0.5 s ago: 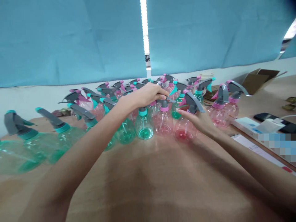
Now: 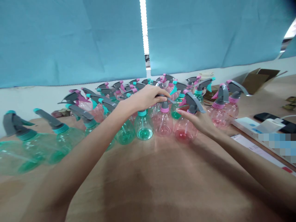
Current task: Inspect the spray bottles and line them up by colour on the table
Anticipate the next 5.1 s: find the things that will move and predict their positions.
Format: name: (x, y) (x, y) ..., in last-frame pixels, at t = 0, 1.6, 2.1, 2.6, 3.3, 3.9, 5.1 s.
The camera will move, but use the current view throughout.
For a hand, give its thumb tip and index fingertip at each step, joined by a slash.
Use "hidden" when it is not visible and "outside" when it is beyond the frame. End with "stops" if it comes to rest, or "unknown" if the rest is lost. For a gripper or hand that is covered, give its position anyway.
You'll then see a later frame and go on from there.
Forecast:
pink spray bottle with grey trigger: (187, 122) (190, 129) (190, 130) (191, 140) (192, 148) stops
left hand: (166, 99)/(172, 99) (170, 159)/(169, 143) (169, 158)/(169, 141) (171, 167)/(171, 152) stops
right hand: (179, 112)/(181, 94) (183, 117)/(177, 105) (182, 117)/(177, 103) (184, 129)/(179, 114) (182, 135)/(175, 132) (177, 136)/(168, 126) (183, 138)/(180, 136)

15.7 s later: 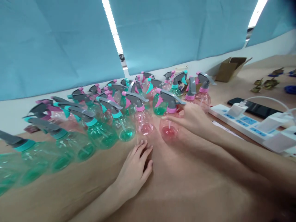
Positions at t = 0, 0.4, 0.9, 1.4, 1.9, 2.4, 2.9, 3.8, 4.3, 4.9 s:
pink spray bottle with grey trigger: (190, 99) (190, 99) (190, 99) (190, 99) (189, 106) (170, 149) (162, 159) (154, 155) (160, 139) (157, 135)
left hand: (150, 160)/(154, 148) (151, 160)/(154, 148) (150, 161)/(153, 149) (150, 160)/(153, 149) (150, 161)/(153, 151) (162, 175)/(152, 145) (173, 182)/(162, 151) (161, 178)/(155, 149) (152, 173)/(152, 154) (151, 173)/(152, 154)

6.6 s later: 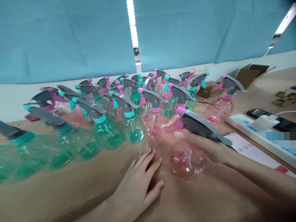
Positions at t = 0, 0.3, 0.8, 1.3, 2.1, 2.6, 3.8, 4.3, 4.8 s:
right hand: (177, 135)/(185, 140) (175, 134)/(179, 141) (176, 138)/(183, 141) (175, 138)/(173, 136) (181, 131)/(182, 137) (175, 137)/(173, 137) (177, 133)/(183, 138) (178, 135)/(176, 134) (177, 135)/(177, 137)

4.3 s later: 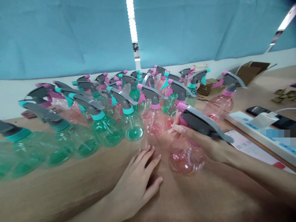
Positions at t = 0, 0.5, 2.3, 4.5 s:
pink spray bottle with grey trigger: (191, 146) (190, 145) (194, 149) (206, 109)
left hand: (160, 178)/(162, 158) (160, 178)/(162, 157) (161, 177)/(162, 157) (187, 169)/(186, 152)
right hand: (177, 132)/(175, 131) (176, 132)/(176, 134) (181, 133)/(181, 134) (201, 106)/(211, 109)

